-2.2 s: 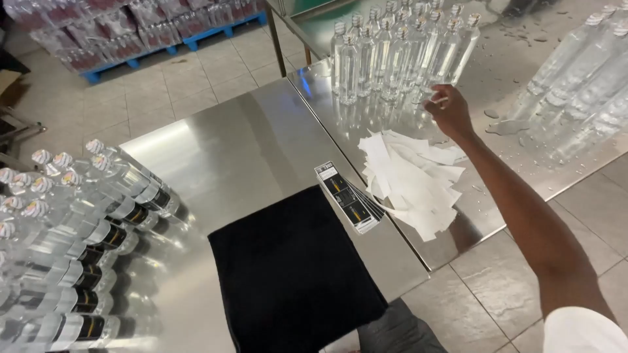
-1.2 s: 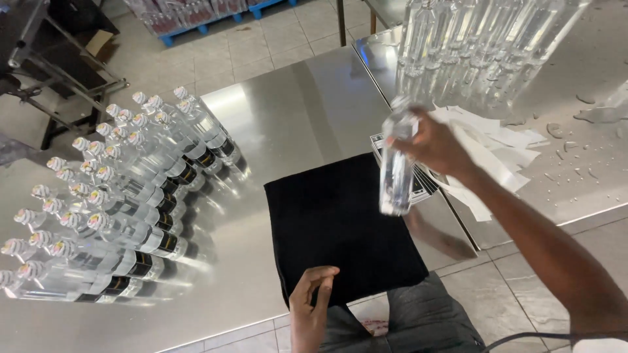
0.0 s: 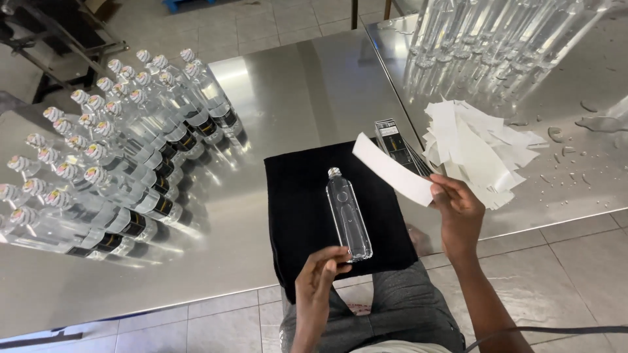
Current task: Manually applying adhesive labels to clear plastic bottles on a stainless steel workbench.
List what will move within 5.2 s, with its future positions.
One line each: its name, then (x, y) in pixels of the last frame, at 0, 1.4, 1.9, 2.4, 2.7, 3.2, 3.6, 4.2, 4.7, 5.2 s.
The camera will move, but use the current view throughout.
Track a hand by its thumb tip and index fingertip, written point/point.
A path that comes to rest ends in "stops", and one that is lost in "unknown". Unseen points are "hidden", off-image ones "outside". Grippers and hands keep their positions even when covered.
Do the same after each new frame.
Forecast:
clear plastic bottle: (348, 216) (349, 215) (321, 219) (382, 200) (343, 205) (332, 206) stops
black adhesive label: (394, 171) (284, 275) (234, 299) (284, 281) (285, 288) (306, 278) (311, 275) (322, 265) (331, 272) (331, 275)
left hand: (333, 262)/(339, 247) (261, 275)/(269, 263) (211, 305)/(222, 317) (258, 277)/(266, 291) (261, 284)/(262, 271) (298, 265)/(297, 253) (304, 260)/(306, 248) (327, 263)/(336, 259) (333, 264)/(342, 258) (347, 267)/(348, 262)
right hand: (431, 189)/(431, 177) (361, 220)/(363, 201) (317, 253)/(320, 225) (382, 231)/(392, 205) (335, 248)/(334, 226) (352, 244)/(351, 239) (374, 233)/(363, 230) (342, 264)/(338, 242) (341, 272)/(336, 251) (354, 261)/(349, 255)

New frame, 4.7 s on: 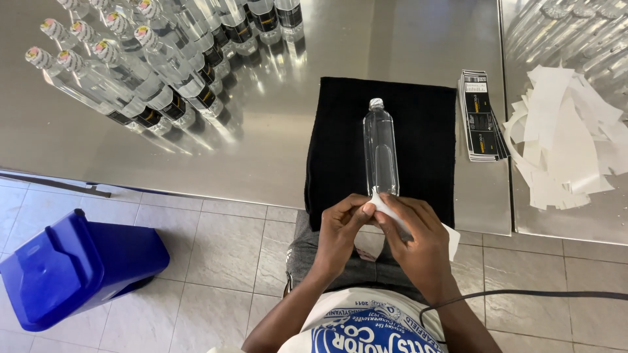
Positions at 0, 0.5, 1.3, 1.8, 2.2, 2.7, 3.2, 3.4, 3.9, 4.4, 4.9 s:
black adhesive label: (397, 216) (391, 219) (372, 225) (386, 212) (403, 232) (426, 221) outside outside outside (501, 148) (409, 181)
white label backing strip: hidden hidden hidden hidden hidden (381, 190) (514, 95) (586, 64) hidden hidden hidden
left hand: (372, 206)/(382, 204) (385, 214)/(385, 210) (363, 196)/(369, 185) (385, 211)/(376, 197) (405, 229)/(409, 219) (359, 179)/(370, 191) (485, 65)/(492, 78) (575, 38)/(585, 45) (562, 136)/(573, 131) (492, 183)/(486, 138) (403, 161)/(392, 132)
right hand: (377, 217)/(380, 195) (394, 211)/(389, 203) (478, 203)/(476, 202) (412, 216)/(409, 210) (412, 235)/(407, 230) (470, 235)/(470, 225) outside outside outside (563, 182)/(519, 139) (480, 187)/(468, 180)

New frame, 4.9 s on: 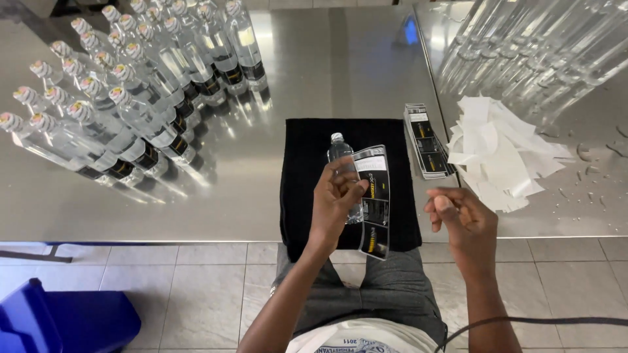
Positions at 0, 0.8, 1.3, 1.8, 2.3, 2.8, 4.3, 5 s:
clear plastic bottle: (343, 172) (343, 172) (343, 172) (343, 172) (343, 172) (343, 172) (342, 170) (320, 207)
black adhesive label: (374, 201) (360, 196) (348, 191) (348, 201) (348, 203) (346, 201) (342, 194) (355, 220)
left hand: (366, 184)/(353, 160) (349, 217)/(351, 218) (331, 195)/(331, 200) (329, 208)/(327, 213) (328, 211)/(326, 217) (328, 206)/(326, 213) (308, 193)/(324, 191) (312, 182)/(297, 176)
right hand: (433, 199)/(424, 194) (394, 197)/(395, 194) (379, 187)/(378, 193) (377, 196)/(376, 199) (379, 200)/(379, 201) (378, 201)/(378, 202) (355, 206)/(381, 180) (372, 212)/(370, 190)

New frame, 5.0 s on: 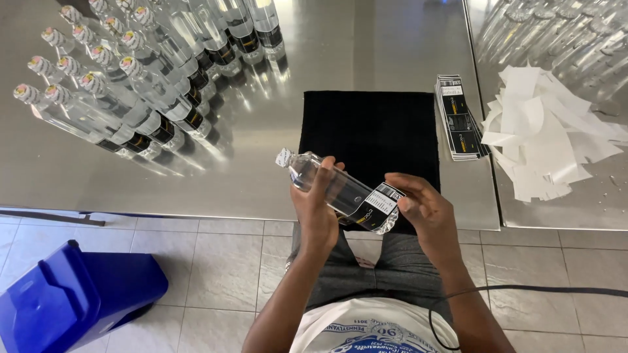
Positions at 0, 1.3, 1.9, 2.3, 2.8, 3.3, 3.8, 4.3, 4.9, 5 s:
clear plastic bottle: (339, 192) (355, 207) (356, 203) (352, 200) (418, 178) (462, 187) (431, 232) (410, 265) (400, 270) (403, 271)
black adhesive label: (376, 208) (394, 232) (396, 230) (387, 222) (353, 184) (399, 166) (387, 181) (391, 217) (386, 232) (387, 227)
left hand: (330, 167)/(315, 159) (363, 191)/(337, 166) (363, 186)/(340, 164) (358, 185)/(330, 162) (448, 203)/(428, 136) (413, 208)/(405, 187) (399, 208)/(386, 190) (404, 225)/(393, 206) (396, 229)/(395, 215) (391, 229)/(392, 213)
right hand: (394, 200)/(393, 176) (394, 206)/(387, 199) (413, 241)/(410, 206) (394, 231)/(400, 188) (383, 205)/(400, 173) (456, 197)/(476, 164) (411, 258)/(432, 211) (386, 286)/(400, 260) (386, 307)/(384, 278) (386, 308)/(382, 275)

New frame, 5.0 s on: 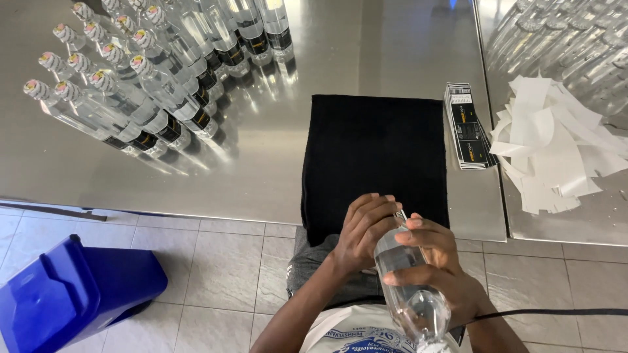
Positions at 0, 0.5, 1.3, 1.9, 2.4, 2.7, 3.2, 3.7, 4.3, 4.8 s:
clear plastic bottle: (410, 279) (372, 228) (214, 67) (210, 57) (208, 45) stops
black adhesive label: (394, 233) (355, 220) (227, 86) (227, 77) stops
clear plastic bottle: hidden hidden hidden outside outside outside (416, 148) (397, 171) (383, 177) (383, 177)
left hand: (398, 236)/(399, 219) (372, 223)/(348, 181) (247, 85)/(203, 79) (231, 90)/(215, 86) (273, 138)/(269, 126) (295, 172)/(295, 164) (354, 214)/(355, 202) (368, 213)/(363, 196) (371, 215)/(373, 205) (383, 223)/(390, 217)
right hand: (391, 316)/(388, 282) (373, 250)/(356, 210) (450, 203)/(455, 177) (614, 113)/(607, 82) outside outside (415, 157)/(444, 115) (388, 147)/(405, 129) (466, 165)/(451, 138) (509, 172)/(505, 160)

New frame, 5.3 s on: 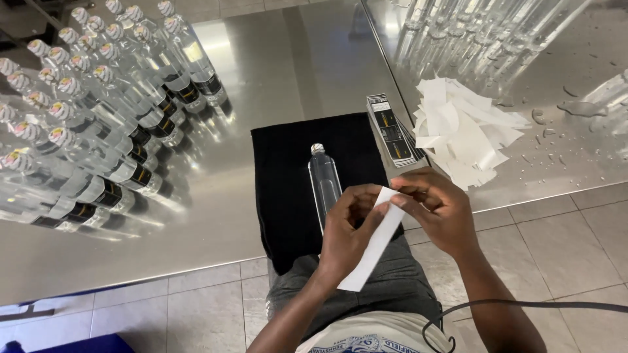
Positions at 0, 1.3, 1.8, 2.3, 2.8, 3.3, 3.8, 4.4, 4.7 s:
black adhesive label: (374, 239) (362, 207) (361, 217) (371, 215) (409, 227) (494, 181) outside (446, 168) (376, 161)
white label backing strip: hidden hidden (325, 199) (358, 181) (385, 166) (408, 153) (468, 89) (476, 123) (476, 123)
left hand: (388, 207)/(379, 188) (355, 205)/(359, 205) (311, 199)/(316, 199) (347, 210)/(341, 198) (411, 242)/(412, 211) (382, 134)/(386, 138) (475, 105)/(479, 100) (440, 205)/(428, 167) (357, 175)/(344, 161)
right hand: (398, 199)/(399, 180) (365, 207)/(367, 195) (382, 232)/(376, 219) (386, 206)/(385, 207) (411, 232)/(413, 227) (536, 207)/(544, 201) outside (450, 178)/(453, 161) (396, 200)/(386, 185)

